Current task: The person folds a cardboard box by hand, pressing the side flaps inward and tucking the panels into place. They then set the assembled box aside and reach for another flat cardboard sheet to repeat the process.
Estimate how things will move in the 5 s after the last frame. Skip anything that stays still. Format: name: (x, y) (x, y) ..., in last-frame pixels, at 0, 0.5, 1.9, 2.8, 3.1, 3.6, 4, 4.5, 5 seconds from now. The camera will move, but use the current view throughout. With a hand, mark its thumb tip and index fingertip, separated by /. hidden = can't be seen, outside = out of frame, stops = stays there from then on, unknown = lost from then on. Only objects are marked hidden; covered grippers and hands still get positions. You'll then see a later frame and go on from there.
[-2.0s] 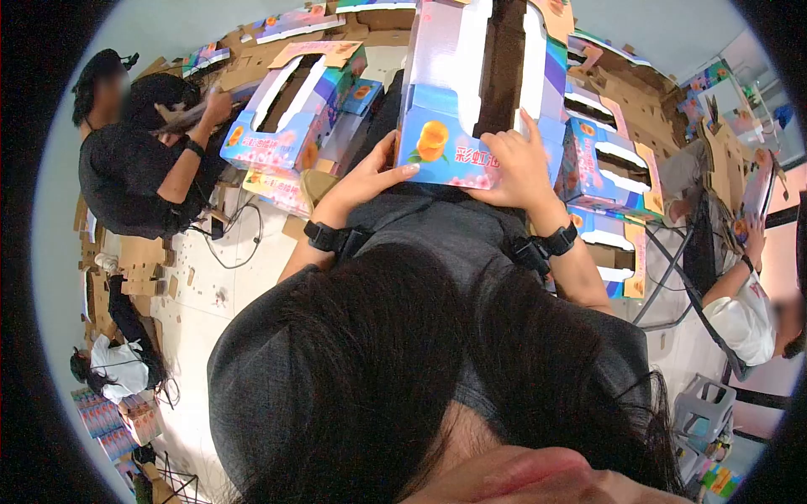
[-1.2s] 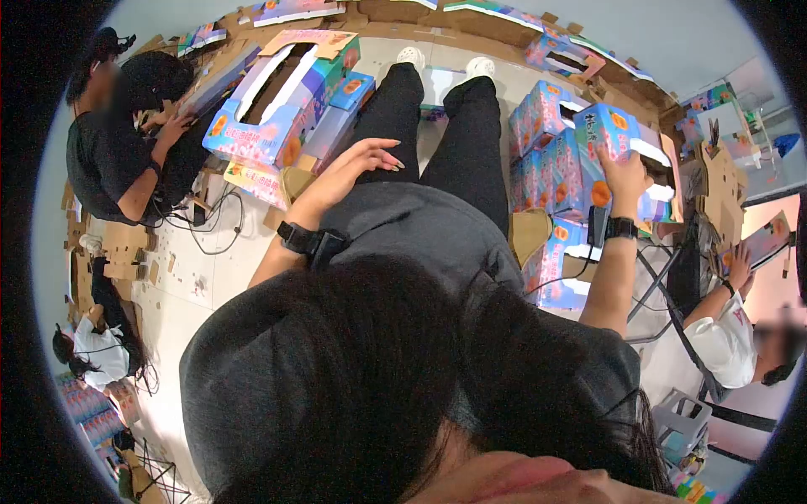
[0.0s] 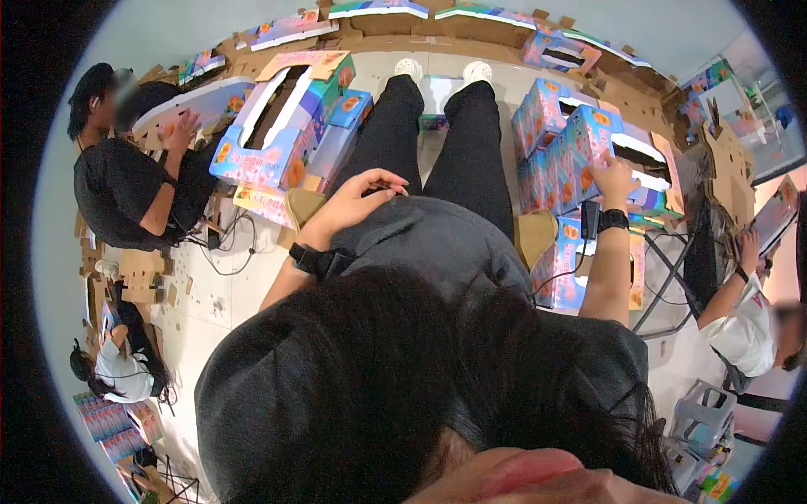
colorful peach-print cardboard box: (623, 161) (621, 165) (584, 184) stops
colorful peach-print cardboard box: (284, 116) (284, 116) (287, 89) (437, 115) (440, 117) (455, 120) (452, 126) (511, 90) (467, 72)
left hand: (392, 194)/(402, 184) (390, 194)/(402, 183) (288, 133)/(255, 104) (388, 200)/(386, 150) (394, 208)/(399, 142) (366, 152)/(306, 80) (292, 152)/(288, 70) (371, 203)/(357, 103) (361, 168)/(353, 108)
right hand: (591, 169)/(605, 154) (592, 176)/(606, 159) (507, 193)/(510, 195) (494, 177)/(511, 137) (474, 181)/(502, 134) (487, 166)/(514, 164) (533, 144)/(543, 162) (578, 98)/(601, 122) (596, 106)/(646, 83)

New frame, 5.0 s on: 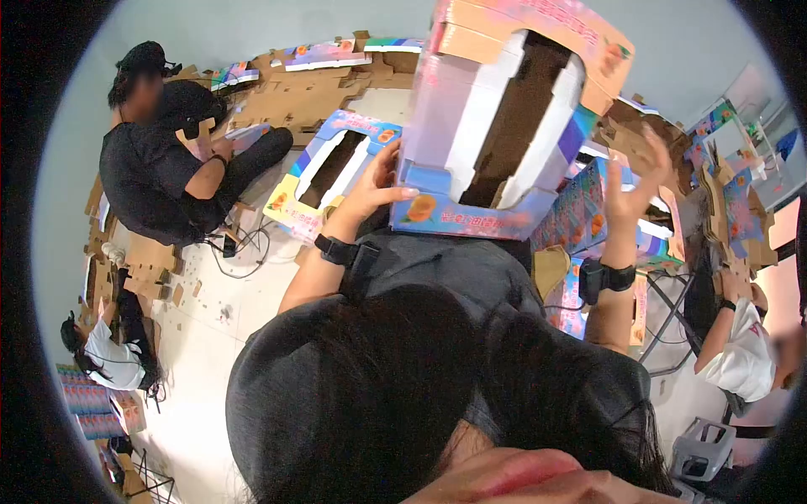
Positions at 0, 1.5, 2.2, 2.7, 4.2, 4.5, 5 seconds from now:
colorful peach-print cardboard box: (507, 120) (485, 126) (483, 116) (491, 116) (494, 126) (494, 128) (508, 135)
left hand: (413, 192)/(406, 139) (406, 189)/(410, 175) (409, 189)/(408, 175) (420, 171)/(392, 132) (456, 173)/(448, 121) (455, 188)/(425, 124) (302, 181)/(305, 172)
right hand: (610, 154)/(650, 135) (527, 188)/(536, 167) (455, 206)/(481, 195) (449, 214)/(479, 203) (445, 213)/(472, 194) (446, 211)/(472, 198) (473, 189)/(500, 188)

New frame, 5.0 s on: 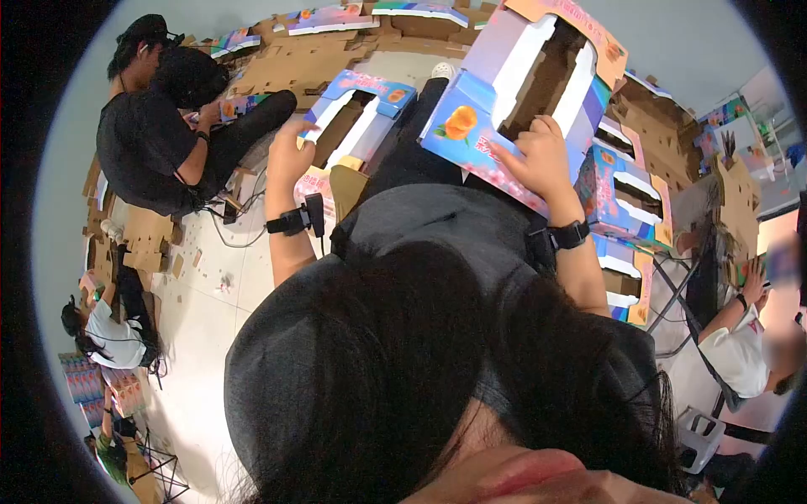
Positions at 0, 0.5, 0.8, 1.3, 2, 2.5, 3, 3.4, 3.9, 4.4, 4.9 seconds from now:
colorful peach-print cardboard box: (532, 98) (642, 145) (680, 264) (629, 286) (620, 279) (623, 277) (621, 270) stops
left hand: (310, 139)/(313, 129) (353, 164)/(348, 160) (370, 165)/(361, 156) (386, 170)/(375, 162) (407, 182)/(395, 169) (407, 185)/(397, 169) stops
right hand: (494, 150)/(521, 151) (627, 173)/(641, 195) (664, 263)/(664, 280) (627, 278)/(619, 301) (609, 266)/(609, 284) (608, 262)/(609, 283) (607, 256)/(608, 276) (607, 257)/(608, 276) (586, 255)/(618, 235) (586, 252)/(617, 233) (586, 269)/(620, 246)

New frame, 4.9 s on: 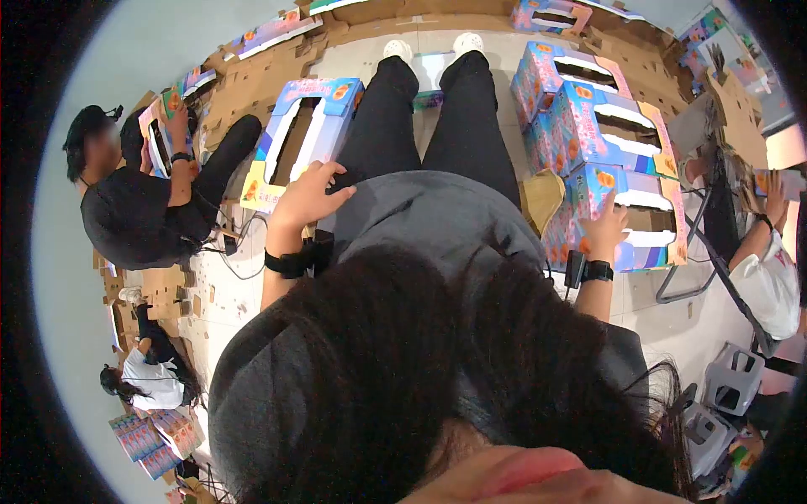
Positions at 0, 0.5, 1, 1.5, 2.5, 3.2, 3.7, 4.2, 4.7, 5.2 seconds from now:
colorful peach-print cardboard box: (627, 217) (619, 241) stops
colorful peach-print cardboard box: (161, 132) (161, 132) (161, 132) (161, 132) (268, 139) (267, 137) (228, 108) (344, 32) (429, 43) (436, 4)
left hand: (350, 191)/(340, 172) (346, 189)/(337, 172) (352, 188)/(350, 172) (368, 202)/(372, 184) (285, 155)/(262, 160) (267, 156)/(260, 163) (211, 147)/(213, 156) (323, 82)/(320, 93) (387, 89)/(369, 82) (361, 146)/(291, 123)
right hand: (582, 221)/(615, 189) (574, 181)/(588, 150) (429, 214)/(454, 204) (426, 189)/(459, 192) (426, 185)/(460, 189) (428, 182)/(461, 188) (401, 193)/(430, 186) (348, 143)/(359, 106) (394, 112)/(391, 88) (461, 91)/(465, 67)

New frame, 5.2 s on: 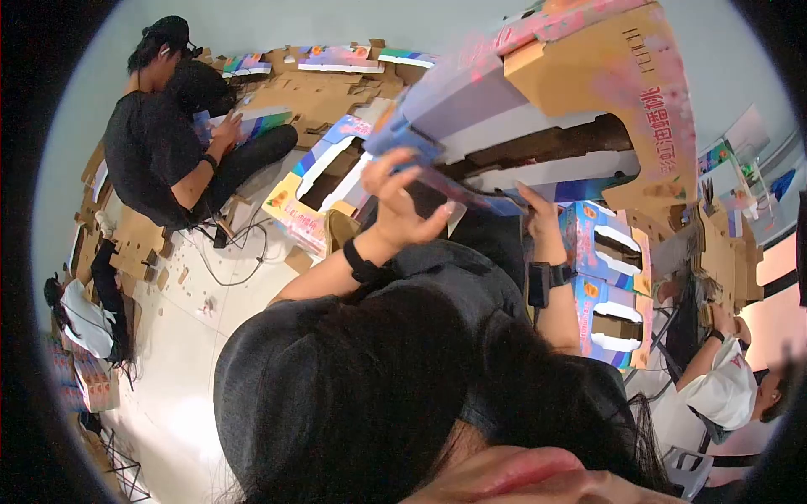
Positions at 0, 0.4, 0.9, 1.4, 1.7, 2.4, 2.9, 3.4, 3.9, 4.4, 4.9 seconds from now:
colorful peach-print cardboard box: (542, 126) (527, 140) (508, 138) (505, 144) (509, 154) (507, 163) (522, 156) (498, 254) (512, 172) (503, 143) (475, 139)
left hand: (448, 206)/(413, 164) (419, 217)/(395, 140) (417, 226)/(408, 160) (414, 222)/(409, 172) (405, 238)/(408, 185) (377, 259)/(389, 181) (377, 265)/(386, 183) (375, 308)/(391, 221) (396, 266)/(402, 182) (419, 228)/(408, 164) (424, 172)/(418, 156)
right hand: (515, 190)/(522, 172) (513, 215)/(524, 187) (512, 247)/(529, 199) (512, 244)/(533, 198) (513, 266)/(525, 211) (577, 281)/(577, 237) (601, 313)/(594, 241) (594, 329)/(609, 252) (589, 291)/(600, 223) (516, 241)/(541, 191) (515, 185)/(513, 180)

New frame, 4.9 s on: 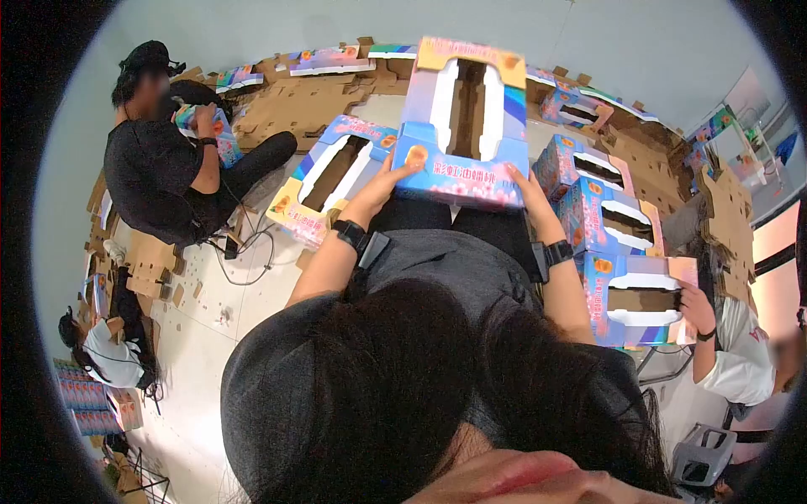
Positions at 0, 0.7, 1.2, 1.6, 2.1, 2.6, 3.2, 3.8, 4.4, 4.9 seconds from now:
colorful peach-print cardboard box: (464, 123) (470, 153) (500, 108) (533, 107) (538, 124) (519, 157) (486, 191) (507, 171) (496, 160) (530, 146)
left hand: (417, 163)/(411, 147) (396, 128)/(407, 127) (358, 111)/(394, 91) (448, 169)/(416, 85) (441, 191)/(425, 106) (404, 195)/(395, 117) (349, 132)/(368, 129) (376, 152)/(399, 142) (380, 179)/(397, 133) (405, 217)/(419, 144)
right hand: (511, 166)/(510, 162) (549, 152)/(525, 148) (604, 165)/(594, 138) (573, 180)/(596, 145) (554, 207)/(563, 182) (561, 228)/(575, 193) (557, 204)/(593, 169) (581, 186)/(612, 164) (567, 199)/(589, 160) (569, 223)/(620, 169)

